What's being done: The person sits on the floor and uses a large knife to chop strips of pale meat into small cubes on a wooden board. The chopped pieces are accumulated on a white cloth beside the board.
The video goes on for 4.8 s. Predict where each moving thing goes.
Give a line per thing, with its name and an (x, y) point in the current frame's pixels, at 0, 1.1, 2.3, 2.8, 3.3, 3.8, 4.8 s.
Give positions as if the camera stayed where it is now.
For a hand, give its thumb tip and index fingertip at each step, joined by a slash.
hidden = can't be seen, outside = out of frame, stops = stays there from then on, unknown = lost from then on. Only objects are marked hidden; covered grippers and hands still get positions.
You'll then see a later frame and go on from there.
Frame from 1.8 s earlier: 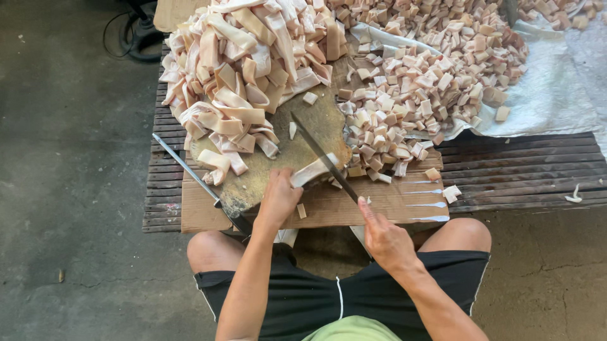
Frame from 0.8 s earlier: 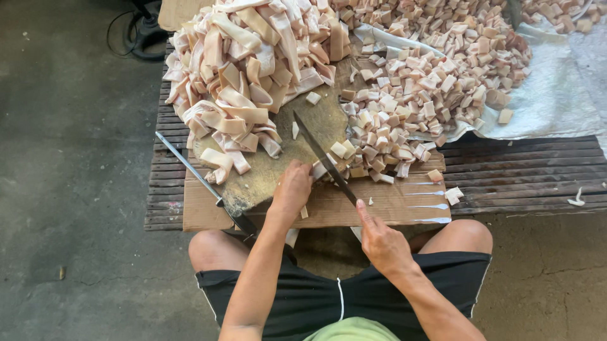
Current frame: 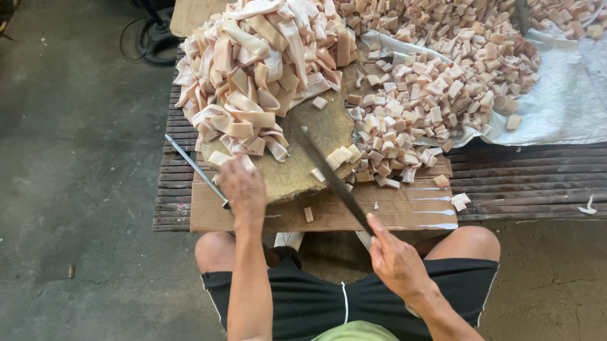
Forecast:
large knife: (335, 182) (370, 140) (371, 122) (362, 122) (350, 135) (338, 174) (374, 138)
pale meat strip: (221, 161) (323, 171) (327, 169) (323, 170) (320, 172) hidden hidden
pale meat strip: (246, 161) (246, 161) (246, 161) (246, 161) (246, 161) (241, 156) (332, 159)
left hand: (255, 169)/(239, 154) (317, 185)/(319, 170) (316, 186)/(308, 174) (321, 182)/(312, 168) (302, 173)/(285, 163) (251, 164)/(234, 158) (314, 182)/(319, 169)
right hand: (374, 242)/(372, 212) (397, 218)/(404, 191) (396, 223)/(408, 201) (389, 222)/(400, 200) (378, 225)/(389, 204) (377, 240)/(378, 214) (403, 216)/(410, 191)

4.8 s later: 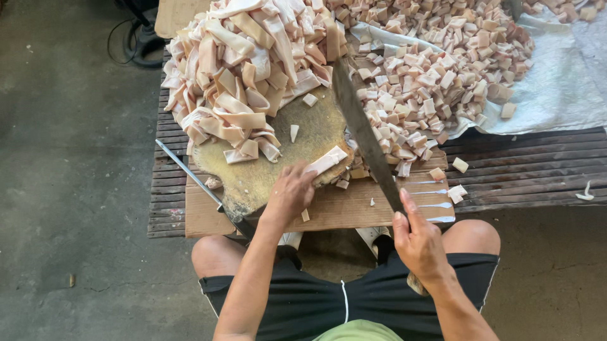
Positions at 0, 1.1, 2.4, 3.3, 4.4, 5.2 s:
large knife: (367, 140) (358, 124) (325, 168) (374, 157) (336, 158) (348, 131)
pale meat strip: (325, 162) (318, 166) (318, 172) hidden hidden hidden
pale meat strip: hidden hidden (261, 141) (334, 164) (321, 172) (322, 171)
left hand: (310, 186)/(314, 172) (312, 179)/(303, 160) (273, 163)/(267, 139) (319, 173)/(319, 154) (312, 186)/(306, 175) (320, 181)/(312, 171)
right hand: (399, 218)/(405, 192) (393, 210)/(399, 183) (368, 227)/(363, 199) (400, 214)/(401, 191) (377, 223)/(374, 195) (383, 218)/(390, 195)

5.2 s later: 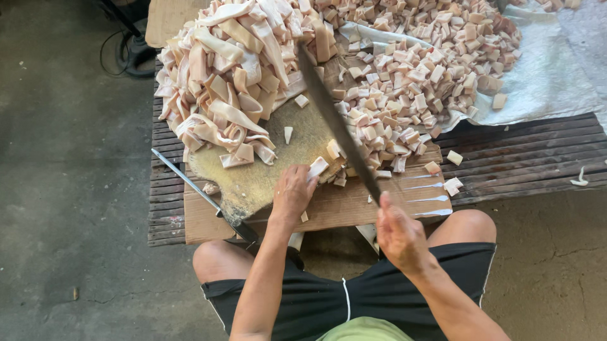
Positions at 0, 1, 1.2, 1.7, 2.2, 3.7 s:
large knife: (340, 128) (317, 181) (348, 159) (365, 147) (360, 153) (352, 137)
long pale meat strip: (237, 117) (237, 117) (237, 117) (247, 119) (280, 149) (306, 167)
left hand: (315, 179)/(307, 169) (234, 155)/(232, 140) (235, 146)/(237, 112) (244, 121)/(241, 109) (277, 142)/(279, 128) (294, 183)/(293, 171)
right hand: (377, 213)/(384, 190) (367, 236)/(364, 209) (385, 213)/(385, 189) (394, 201)/(397, 177) (389, 210)/(393, 185) (386, 209)/(388, 180)

